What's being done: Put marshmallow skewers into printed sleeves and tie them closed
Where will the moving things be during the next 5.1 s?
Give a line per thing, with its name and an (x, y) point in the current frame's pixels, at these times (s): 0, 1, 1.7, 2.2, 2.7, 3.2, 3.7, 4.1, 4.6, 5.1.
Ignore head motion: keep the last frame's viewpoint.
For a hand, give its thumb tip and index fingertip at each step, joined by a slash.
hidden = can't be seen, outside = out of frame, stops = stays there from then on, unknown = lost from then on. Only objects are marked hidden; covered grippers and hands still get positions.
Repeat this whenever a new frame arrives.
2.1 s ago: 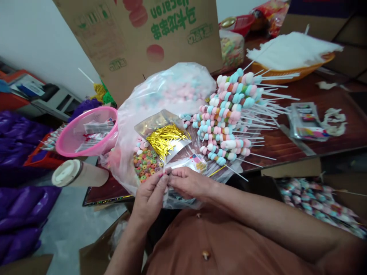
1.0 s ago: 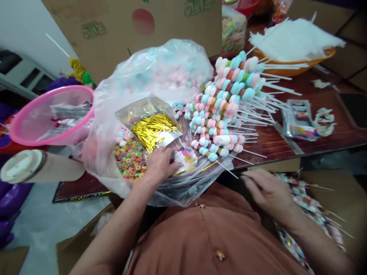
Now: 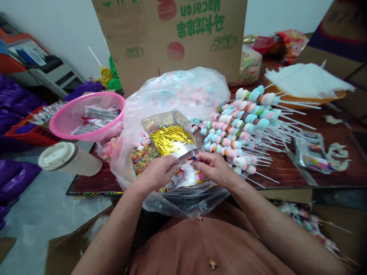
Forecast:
printed clear sleeve: (185, 162) (198, 166) (192, 169) (202, 168) (200, 172) (193, 175) (192, 176) (194, 185) (198, 188) (182, 178)
pastel marshmallow skewer: (240, 161) (231, 156) (224, 170) (233, 172) (212, 177) (204, 180) (196, 184) (191, 186) (194, 188) (174, 187)
left hand: (182, 167)/(183, 168) (188, 171)/(191, 172) (185, 172)/(188, 170) (198, 176)/(197, 171) (219, 195)/(214, 179) (200, 200)/(195, 190) (206, 205)/(200, 190) (218, 203)/(219, 177) (205, 199)/(202, 192) (194, 184)/(189, 190)
right hand: (191, 163)/(194, 167) (254, 160)/(249, 162) (273, 173)/(251, 168) (273, 179)/(258, 175) (240, 179)/(234, 184) (243, 178)/(230, 177) (235, 186)/(224, 185) (219, 190)/(212, 189) (214, 187)/(194, 173) (190, 172)/(193, 168)

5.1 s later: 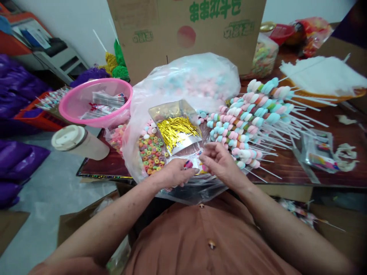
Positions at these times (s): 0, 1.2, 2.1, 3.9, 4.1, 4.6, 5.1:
printed clear sleeve: (188, 165) (176, 170) (157, 168) hidden (163, 176) (173, 162) (150, 137)
pastel marshmallow skewer: (179, 174) (171, 175) (156, 174) hidden (162, 178) (169, 165) (151, 139)
gold twist tie: hidden hidden hidden hidden (165, 175) (175, 161) (154, 158)
left hand: (198, 172)/(193, 178) (177, 181)/(175, 184) (162, 156)/(163, 158) unknown
right hand: (196, 161)/(198, 157) (182, 176)/(185, 181) (185, 145)/(184, 149) (175, 170)/(178, 179) (173, 174)/(177, 183) (180, 164)/(184, 174) (176, 176)/(182, 183)

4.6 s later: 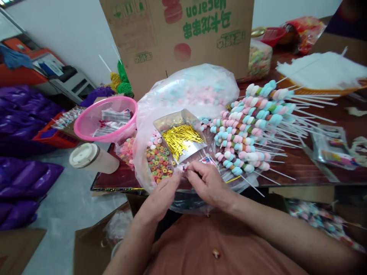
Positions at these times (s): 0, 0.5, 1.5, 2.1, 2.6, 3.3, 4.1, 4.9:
printed clear sleeve: (182, 171) (159, 148) hidden hidden hidden hidden hidden hidden
pastel marshmallow skewer: (179, 174) (159, 151) hidden hidden hidden hidden hidden hidden
gold twist tie: (184, 170) (164, 168) hidden hidden hidden hidden hidden hidden
printed clear sleeve: (204, 164) (204, 164) (209, 165) (204, 165) (205, 167) (214, 171) (218, 162) (215, 168)
pastel marshmallow skewer: hidden (254, 155) (254, 155) (254, 155) (254, 155) (254, 155) (248, 153) (248, 170)
left hand: (180, 170)/(192, 181) (171, 156)/(171, 167) (201, 159)/(201, 158) (197, 163)/(196, 165) unknown
right hand: (190, 173)/(194, 182) (186, 184)/(192, 191) unknown

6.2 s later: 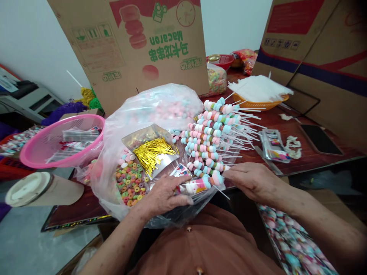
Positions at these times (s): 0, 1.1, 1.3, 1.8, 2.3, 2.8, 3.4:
printed clear sleeve: (190, 187) (176, 193) (174, 190) (155, 197) (163, 205) (130, 204) hidden
pastel marshmallow skewer: (202, 184) (179, 191) (173, 192) (150, 212) (157, 212) (130, 210) hidden
gold twist tie: hidden hidden hidden hidden hidden (147, 160) (134, 187)
left hand: (192, 197)/(192, 180) (179, 206)/(179, 193) (183, 199)/(184, 194) (169, 203)/(166, 209) (162, 215)/(164, 215) (132, 190)/(137, 194) unknown
right hand: (232, 177)/(224, 180) (197, 183)/(204, 190) (185, 184)/(190, 189) (162, 186)/(168, 194) (163, 212)/(170, 216) (151, 160)/(151, 162) (139, 191)/(148, 196)

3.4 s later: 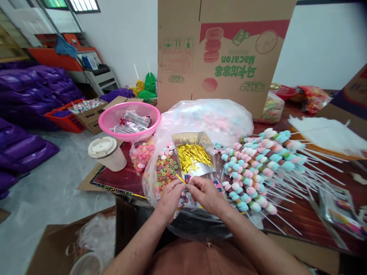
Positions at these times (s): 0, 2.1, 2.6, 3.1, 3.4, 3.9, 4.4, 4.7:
printed clear sleeve: hidden (197, 166) outside hidden hidden hidden hidden hidden
pastel marshmallow skewer: hidden (197, 166) outside hidden hidden hidden hidden hidden
gold twist tie: (182, 180) (196, 186) hidden hidden hidden hidden hidden hidden
printed clear sleeve: (201, 192) (201, 192) (206, 191) (195, 189) (202, 184) (219, 190) (225, 196) (227, 196)
right hand: (186, 186)/(192, 194) (215, 200)/(213, 201) outside (214, 181)/(214, 180) (219, 178)/(223, 166) (246, 195)/(245, 204) (254, 200)/(253, 211) (257, 197)/(254, 206)

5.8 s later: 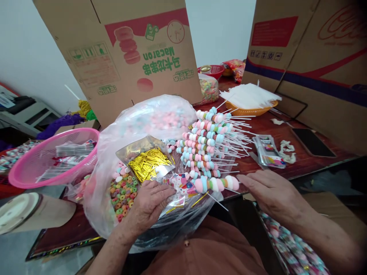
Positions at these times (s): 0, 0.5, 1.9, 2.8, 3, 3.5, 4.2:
printed clear sleeve: (179, 186) (185, 186) (148, 204) (151, 200) (156, 194) (154, 195) (152, 196)
pastel marshmallow skewer: (216, 184) (208, 191) (153, 204) (153, 199) (157, 193) (156, 194) (154, 196)
left hand: (168, 199)/(177, 193) (173, 192)/(178, 188) (137, 182)/(153, 193) (118, 177)/(135, 186) (121, 181)/(140, 187) (133, 177)/(137, 178) (127, 174)/(142, 179)
right hand: (251, 185)/(238, 181) (243, 190)/(229, 193) (160, 216)/(168, 231) (177, 204)/(169, 199) (179, 199)/(174, 198) (178, 204)/(172, 201) (170, 206)/(167, 210)

